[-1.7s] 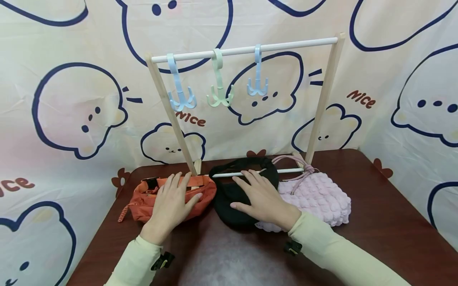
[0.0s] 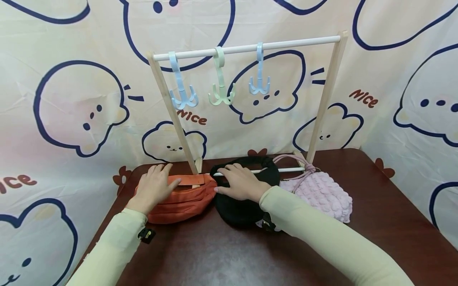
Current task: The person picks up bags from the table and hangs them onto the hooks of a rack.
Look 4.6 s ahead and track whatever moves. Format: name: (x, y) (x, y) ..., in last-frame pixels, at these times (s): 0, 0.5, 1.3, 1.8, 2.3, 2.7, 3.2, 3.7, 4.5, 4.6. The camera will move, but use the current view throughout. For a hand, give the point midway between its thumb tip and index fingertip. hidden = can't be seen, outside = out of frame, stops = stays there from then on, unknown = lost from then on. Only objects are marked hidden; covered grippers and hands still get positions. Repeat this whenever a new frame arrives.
orange waist bag: (175, 201) (175, 201) (175, 201) (176, 202) (177, 203) (177, 203) (176, 205) (178, 209) (181, 214) (181, 214)
left hand: (171, 171) (166, 169) (161, 175) (161, 180) (159, 182) (160, 179) (162, 172) (165, 169) (163, 176) (164, 178)
right hand: (212, 179) (207, 178) (202, 181) (200, 182) (199, 183) (201, 182) (200, 177) (201, 180) (202, 173) (201, 173)

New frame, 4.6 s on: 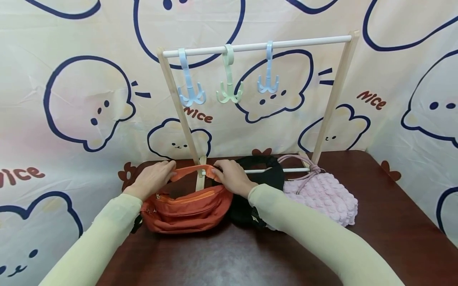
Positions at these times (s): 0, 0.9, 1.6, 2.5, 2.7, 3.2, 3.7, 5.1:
orange waist bag: (187, 211) (188, 214) (190, 216) (193, 219) (194, 219) (196, 220) (199, 218) (204, 212)
left hand: (169, 175) (164, 177) (165, 178) (164, 184) (164, 185) (164, 182) (167, 177) (169, 169)
right hand: (206, 171) (208, 174) (213, 177) (217, 183) (217, 183) (219, 184) (223, 184) (226, 176)

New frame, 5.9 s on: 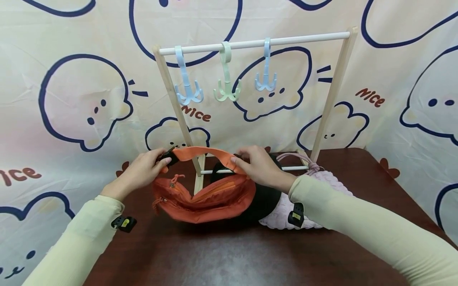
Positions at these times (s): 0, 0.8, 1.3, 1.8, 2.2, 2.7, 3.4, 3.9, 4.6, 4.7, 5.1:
orange waist bag: (203, 204) (202, 197) (199, 192) (195, 189) (193, 184) (190, 181) (187, 175) (186, 172) (185, 168) stops
left hand: (166, 160) (163, 148) (160, 139) (153, 131) (149, 124) (144, 118) (141, 107) (142, 103) (142, 98) stops
right hand: (226, 161) (225, 150) (222, 143) (219, 135) (218, 130) (216, 123) (212, 116) (212, 115) (208, 111) stops

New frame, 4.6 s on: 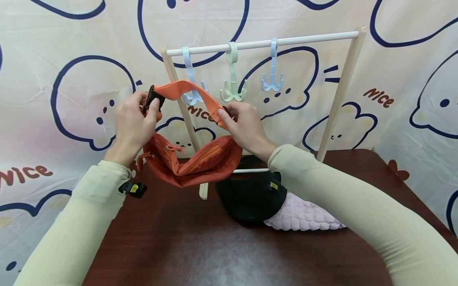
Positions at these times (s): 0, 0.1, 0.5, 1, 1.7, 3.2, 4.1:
orange waist bag: (191, 168) (191, 168) (191, 168) (191, 168) (193, 173) (199, 178) (202, 179)
left hand: (149, 98) (149, 97) (150, 97) (151, 101) (154, 106) (165, 123) (174, 128)
right hand: (214, 112) (214, 112) (213, 111) (212, 115) (215, 120) (214, 130) (212, 134)

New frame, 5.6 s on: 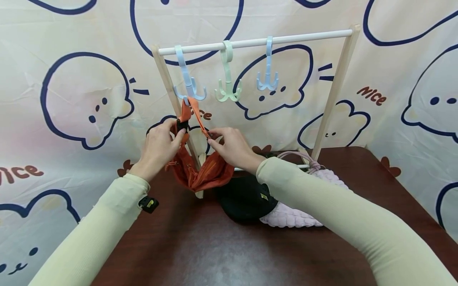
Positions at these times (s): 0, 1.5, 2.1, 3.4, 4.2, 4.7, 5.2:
orange waist bag: (203, 174) (204, 172) (207, 170) (217, 166) stops
left hand: (178, 129) (175, 130) (175, 132) (173, 132) (188, 137) (200, 146) (209, 152)
right hand: (203, 136) (213, 135) (218, 136) (237, 148) (251, 154) (258, 160) (262, 163)

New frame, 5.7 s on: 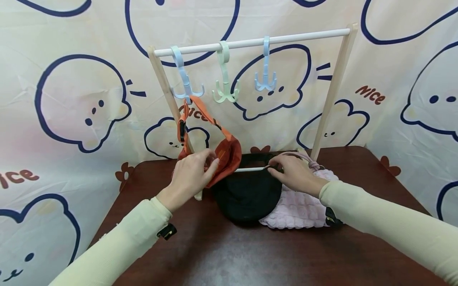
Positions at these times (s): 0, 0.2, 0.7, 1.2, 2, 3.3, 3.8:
left hand: (213, 159) (215, 162) (217, 165) (219, 166) (222, 173) (221, 194) (219, 193)
right hand: (264, 167) (264, 168) (263, 168) (264, 167) (266, 169) (273, 170) (271, 165)

